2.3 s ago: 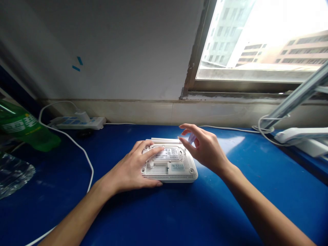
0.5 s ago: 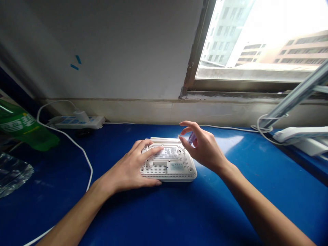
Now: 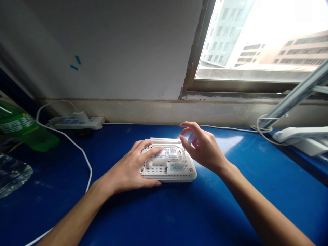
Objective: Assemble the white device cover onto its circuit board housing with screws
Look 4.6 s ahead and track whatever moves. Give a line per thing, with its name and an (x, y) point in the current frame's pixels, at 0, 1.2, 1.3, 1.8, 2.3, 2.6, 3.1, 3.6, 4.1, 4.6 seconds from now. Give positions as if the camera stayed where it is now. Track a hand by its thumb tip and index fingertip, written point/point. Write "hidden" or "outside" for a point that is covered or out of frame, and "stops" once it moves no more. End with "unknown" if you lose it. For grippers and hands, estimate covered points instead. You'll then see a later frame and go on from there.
right hand: (183, 138)/(181, 127) (182, 136)/(182, 128) (182, 135)/(182, 128) (185, 136)/(181, 124) (185, 137)/(180, 125) (186, 141)/(179, 124) (188, 140)/(180, 119) (186, 139)/(180, 122) stops

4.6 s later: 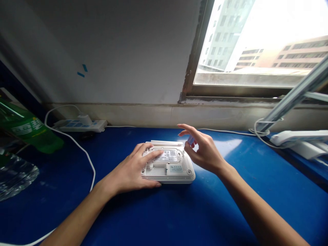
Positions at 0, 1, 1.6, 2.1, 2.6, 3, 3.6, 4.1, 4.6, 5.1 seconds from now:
right hand: (186, 143)/(178, 126) (183, 143)/(177, 124) (182, 141)/(178, 127) (184, 141)/(178, 129) (184, 142)/(178, 130) (183, 142)/(178, 129) (182, 145)/(180, 131) (186, 140)/(189, 124) (185, 141)/(189, 125) (179, 133)/(190, 139)

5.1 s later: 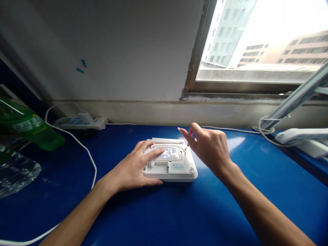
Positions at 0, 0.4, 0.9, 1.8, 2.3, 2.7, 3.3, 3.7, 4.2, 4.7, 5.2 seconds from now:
right hand: (181, 131)/(193, 137) (183, 132)/(178, 127) (185, 138)/(178, 131) (186, 134)/(186, 138) (183, 133)/(174, 127) (182, 134)/(176, 133) (181, 134)/(171, 126) (179, 135)/(177, 139) (182, 138)/(171, 131) (183, 140)/(172, 133) (184, 136)/(175, 132)

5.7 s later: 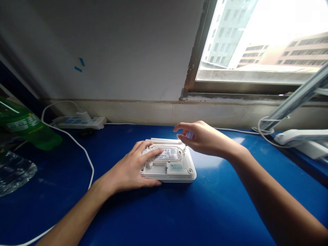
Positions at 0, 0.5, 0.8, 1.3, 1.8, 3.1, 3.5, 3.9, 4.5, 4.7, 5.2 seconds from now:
small screwdriver with translucent purple handle: (189, 137) (187, 138) (187, 139) (188, 139) (187, 139) (187, 138) (190, 137) (189, 136) (190, 137) (191, 137) (197, 131)
right hand: (180, 137)/(174, 134) (184, 141)/(170, 130) (182, 135)/(170, 128) (178, 135)/(176, 139) (184, 142)/(169, 128) (181, 140)/(171, 131) (185, 139)/(172, 126) (183, 140)/(171, 127) (183, 143)/(175, 126) (185, 143)/(173, 125) (191, 136)/(180, 117)

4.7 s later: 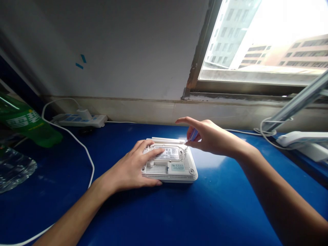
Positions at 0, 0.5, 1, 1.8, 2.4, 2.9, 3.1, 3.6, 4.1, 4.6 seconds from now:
small screwdriver with translucent purple handle: (193, 137) (200, 131) (194, 137) (210, 128) (234, 130) (235, 128) (234, 125) (216, 146) (201, 156) (199, 155)
small dark screw: hidden hidden hidden (190, 149) (197, 153) (202, 155) (204, 156) hidden hidden hidden
left hand: (159, 184)/(164, 149) (160, 187)/(164, 149) (162, 182)/(164, 148) (194, 159)/(188, 144) (199, 154)/(200, 154) (202, 155)/(200, 153) (194, 150)/(193, 145) (179, 189)/(180, 148) (176, 183)/(177, 146) (167, 183)/(174, 147)
right hand: (186, 143)/(175, 124) (193, 136)/(183, 116) (189, 141)/(176, 125) (202, 134)/(196, 112) (226, 134)/(218, 120) (229, 134)/(219, 117) (227, 132)/(225, 111) (205, 153)/(216, 129) (196, 162)/(192, 145) (188, 152)/(192, 156)

